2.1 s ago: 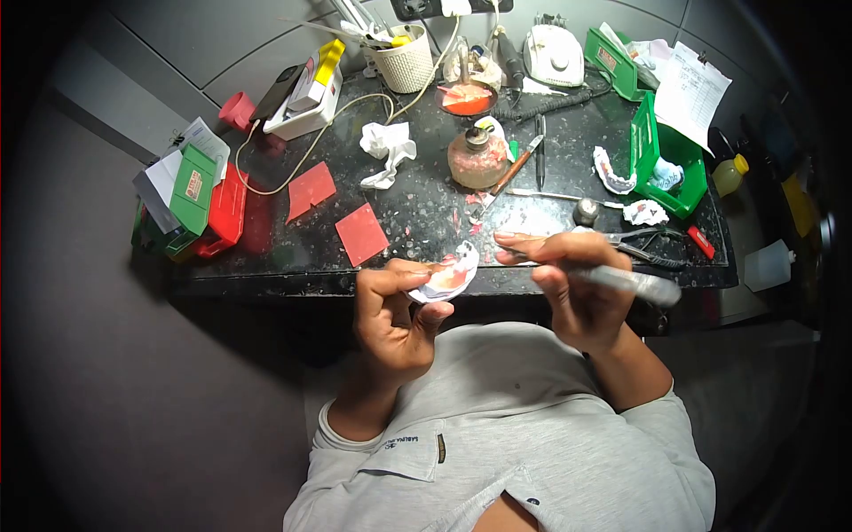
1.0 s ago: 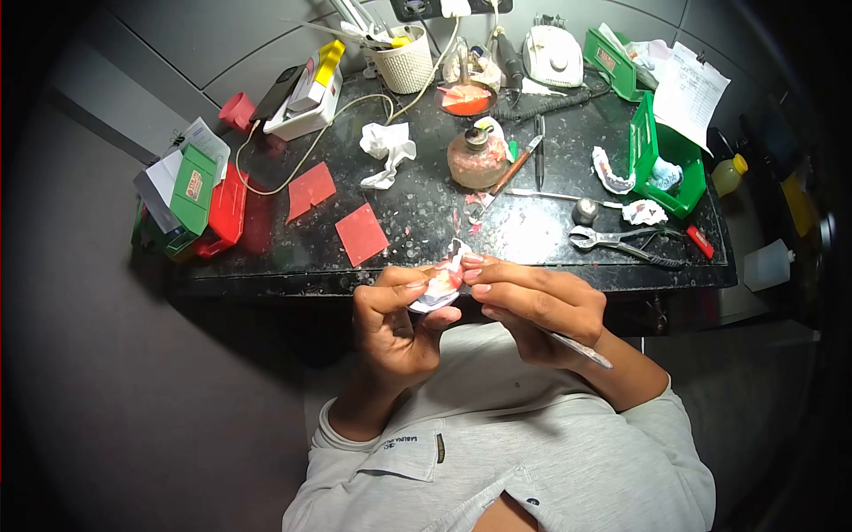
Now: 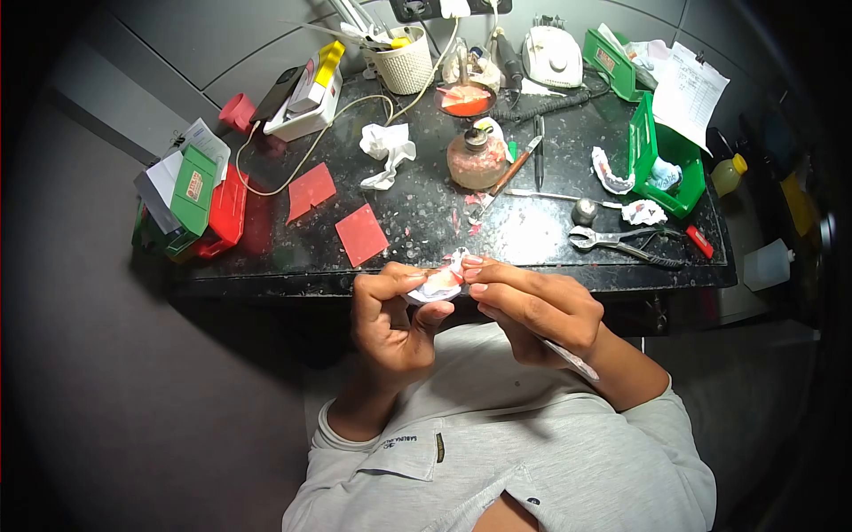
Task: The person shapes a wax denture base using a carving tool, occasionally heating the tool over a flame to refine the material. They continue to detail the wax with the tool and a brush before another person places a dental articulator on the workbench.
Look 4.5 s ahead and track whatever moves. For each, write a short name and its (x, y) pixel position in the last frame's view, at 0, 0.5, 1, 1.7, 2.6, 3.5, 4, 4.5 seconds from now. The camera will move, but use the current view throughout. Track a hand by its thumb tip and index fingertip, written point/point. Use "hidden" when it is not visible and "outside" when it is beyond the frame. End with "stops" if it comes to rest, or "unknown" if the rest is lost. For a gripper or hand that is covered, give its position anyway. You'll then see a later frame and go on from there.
white dental cast with pink wax denture: (441, 282) (436, 283) (437, 284) (437, 285) (447, 268) stops
metal wax carving tool: (528, 332) (535, 320) (535, 313) (538, 300) (520, 331) (532, 308) (520, 316) (527, 305)
left hand: (452, 306)/(412, 278) (436, 303)/(406, 270) (433, 303)/(407, 269) (410, 286)/(407, 260) (452, 289)/(420, 260) (455, 288)/(413, 251) (451, 282)/(421, 256) (456, 280)/(420, 256)
right hand: (487, 300)/(478, 284) (486, 295)/(486, 274) (487, 287)/(485, 267) (490, 272)/(486, 262) (475, 314)/(460, 293) (484, 293)/(478, 274) (471, 302)/(464, 284) (486, 278)/(481, 263)

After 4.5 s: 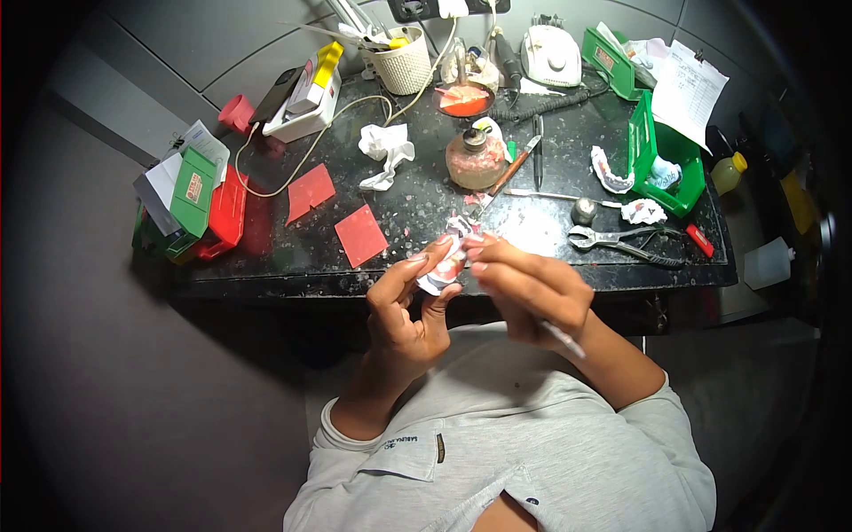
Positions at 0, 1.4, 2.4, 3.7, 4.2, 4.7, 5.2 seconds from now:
white dental cast with pink wax denture: (447, 262) (447, 285) (443, 289) (427, 310) stops
metal wax carving tool: (526, 306) (532, 335) (530, 332) (529, 315) (520, 320) (519, 322) (523, 310)
left hand: (455, 281)/(419, 257) (450, 297)/(413, 280) (454, 310)/(403, 260) (415, 263)/(454, 260) (425, 270)/(457, 272) stops
right hand: (484, 279)/(479, 264) (480, 324)/(476, 309) (482, 314)/(477, 300) (480, 305)/(478, 287) (471, 314)/(470, 296) (470, 314)/(468, 298) (476, 306)/(472, 292)

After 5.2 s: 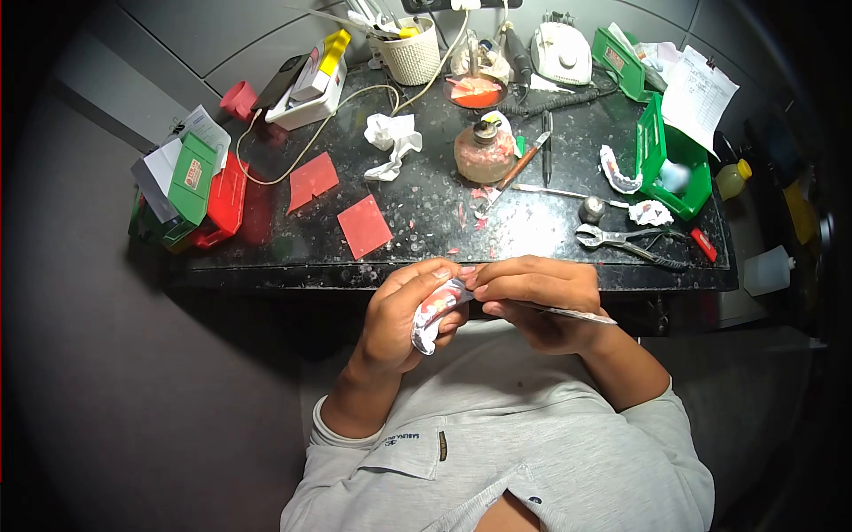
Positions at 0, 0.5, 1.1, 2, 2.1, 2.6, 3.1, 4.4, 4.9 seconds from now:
white dental cast with pink wax denture: (437, 309) (437, 313) (438, 313) (428, 310) (427, 310) (416, 290) (424, 251) (426, 269) (434, 289)
metal wax carving tool: (534, 307) (529, 317) (527, 321) (525, 324) (525, 326) (586, 264) (604, 242) (552, 296) (526, 326)
left hand: (438, 262)/(467, 271) (440, 267)/(468, 282) (441, 267)/(471, 281) (432, 264)/(461, 277) (432, 266)/(459, 277) (408, 241)/(455, 261) (441, 280)/(423, 200) (378, 243)/(445, 241) (389, 245)/(455, 271)
right hand: (486, 302)/(483, 288) (479, 317)/(478, 302) (479, 319)/(474, 304) (482, 313)/(480, 302) (483, 314)/(480, 302) (534, 252)/(529, 247) (558, 227)/(550, 222) (505, 292)/(505, 271) (478, 318)/(474, 295)

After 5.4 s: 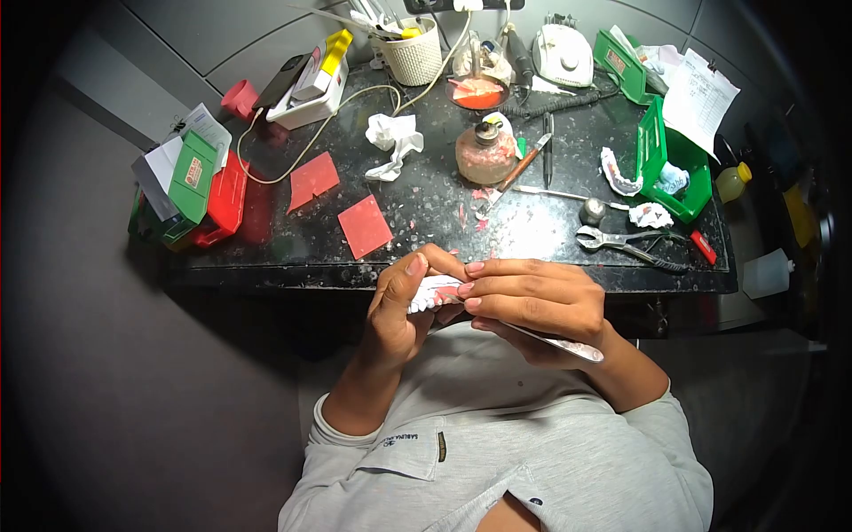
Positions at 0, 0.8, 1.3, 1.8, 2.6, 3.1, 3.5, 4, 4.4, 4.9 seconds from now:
white dental cast with pink wax denture: (437, 293) (435, 288) (433, 285) (433, 282) (438, 275) (440, 274) (438, 285) stops
metal wax carving tool: (522, 330) (524, 329) (526, 331) (527, 326) (530, 318) (542, 307) (522, 326) (516, 334) (515, 332) (515, 326)
left hand: (407, 248)/(462, 274) (405, 249)/(455, 273) (397, 251)/(450, 267) (390, 246)/(447, 260) (384, 235)/(449, 251) (380, 257)/(466, 238) (360, 294)/(468, 254) (358, 296)/(468, 253) unknown

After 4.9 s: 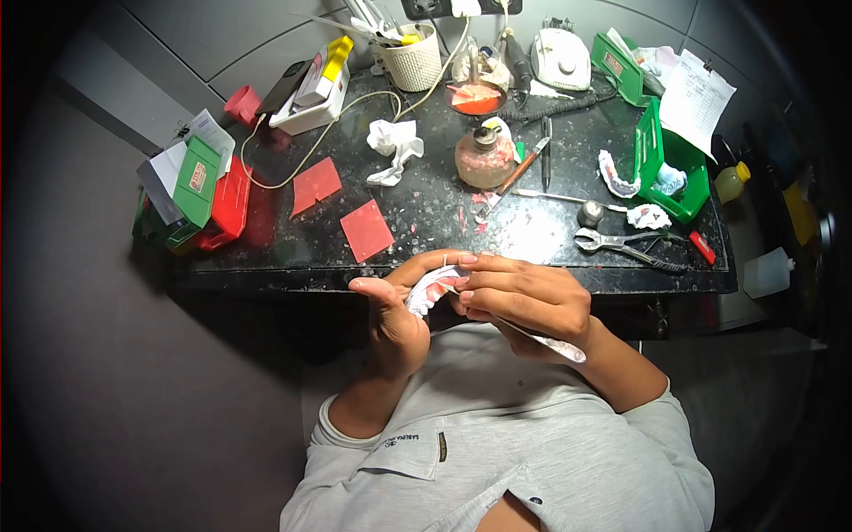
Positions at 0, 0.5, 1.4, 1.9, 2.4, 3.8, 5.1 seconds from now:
white dental cast with pink wax denture: (433, 287) (431, 286) (432, 279) (430, 278) (433, 285) (436, 311) (436, 301)
metal wax carving tool: (513, 326) (513, 323) (518, 321) (520, 325) (567, 254) (524, 327) (526, 324)
left hand: (344, 281)/(464, 259) (339, 275)/(458, 254) (334, 254)/(453, 253) (337, 247)/(455, 257) (345, 296)/(461, 247) (364, 315)/(469, 292) (335, 274)/(469, 275)
right hand: (472, 308)/(467, 292) (475, 303)/(470, 290) (478, 303)/(477, 281) (480, 301)/(475, 284) (530, 239)/(523, 233) (473, 323)/(470, 310) (476, 312)/(475, 297)

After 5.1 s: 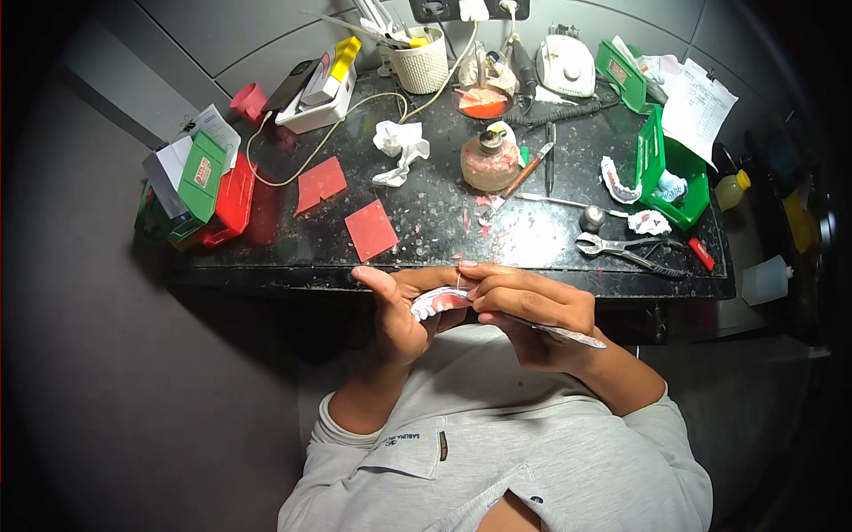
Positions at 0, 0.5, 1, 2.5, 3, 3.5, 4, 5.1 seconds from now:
white dental cast with pink wax denture: (441, 301) (441, 301) (444, 304) (453, 279) (455, 273) (465, 258) (464, 254) (451, 226)
metal wax carving tool: (530, 323) (532, 326) (529, 327) (532, 304) (547, 264) (540, 271) (547, 264) (545, 248)
left hand: (342, 271)/(473, 275) (343, 264)/(471, 282) (358, 268)/(478, 283) (382, 297)/(466, 226) (367, 238)/(474, 227) (419, 236)/(474, 229) (424, 232)/(471, 248) (445, 223)/(453, 203)
right hand: (481, 312)/(480, 296) (484, 312)/(483, 300) (477, 318)/(478, 304) (492, 285)/(481, 254) (514, 241)/(505, 212) (510, 252)/(502, 229) (520, 254)/(509, 236) (517, 243)/(510, 226)

